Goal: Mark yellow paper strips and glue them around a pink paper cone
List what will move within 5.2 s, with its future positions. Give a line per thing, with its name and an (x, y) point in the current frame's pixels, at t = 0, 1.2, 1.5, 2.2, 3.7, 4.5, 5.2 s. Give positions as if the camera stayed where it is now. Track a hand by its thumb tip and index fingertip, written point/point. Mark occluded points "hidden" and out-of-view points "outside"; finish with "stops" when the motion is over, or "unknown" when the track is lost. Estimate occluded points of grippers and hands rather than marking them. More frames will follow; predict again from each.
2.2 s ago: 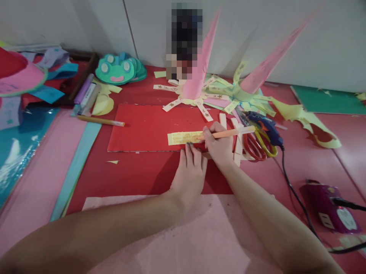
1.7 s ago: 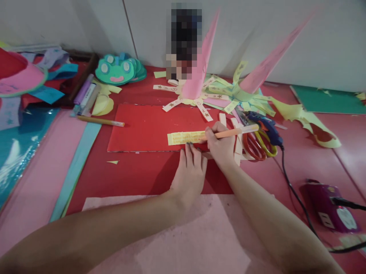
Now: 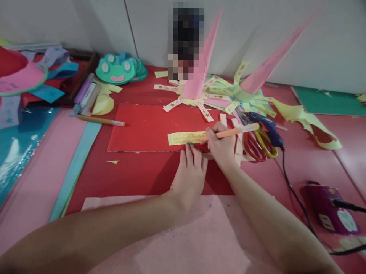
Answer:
right hand: (207, 129)/(213, 138) (215, 121)/(215, 133) (209, 123)/(210, 135) (199, 127)/(208, 139) (200, 129)/(208, 140) stops

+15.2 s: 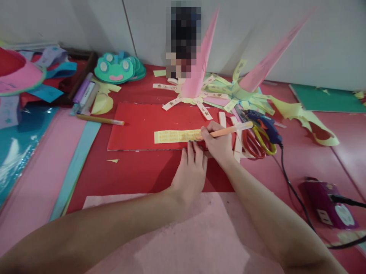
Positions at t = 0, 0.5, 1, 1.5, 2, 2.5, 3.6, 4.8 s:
orange marker pen: (225, 131) (226, 131) (226, 131) (226, 131) (226, 131) (233, 130) (229, 130) (229, 129)
right hand: (202, 128)/(211, 138) (202, 127)/(210, 138) (203, 126)/(210, 137) (204, 126)/(211, 137) (203, 127)/(211, 137) (210, 123)/(215, 135) (203, 123)/(212, 136) (206, 126)/(214, 136)

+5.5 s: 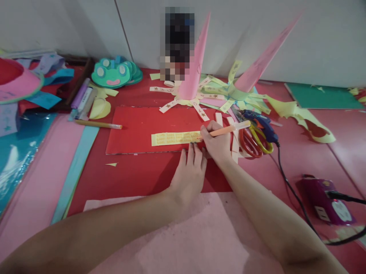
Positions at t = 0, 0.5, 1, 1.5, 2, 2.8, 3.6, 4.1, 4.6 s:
orange marker pen: (225, 130) (225, 130) (225, 130) (233, 130) (227, 129) (227, 129) stops
right hand: (203, 127)/(210, 137) (203, 128)/(211, 137) (203, 128)/(211, 138) (212, 120)/(213, 133) (205, 126)/(213, 137) (205, 127)/(213, 137) (205, 129)/(212, 138) stops

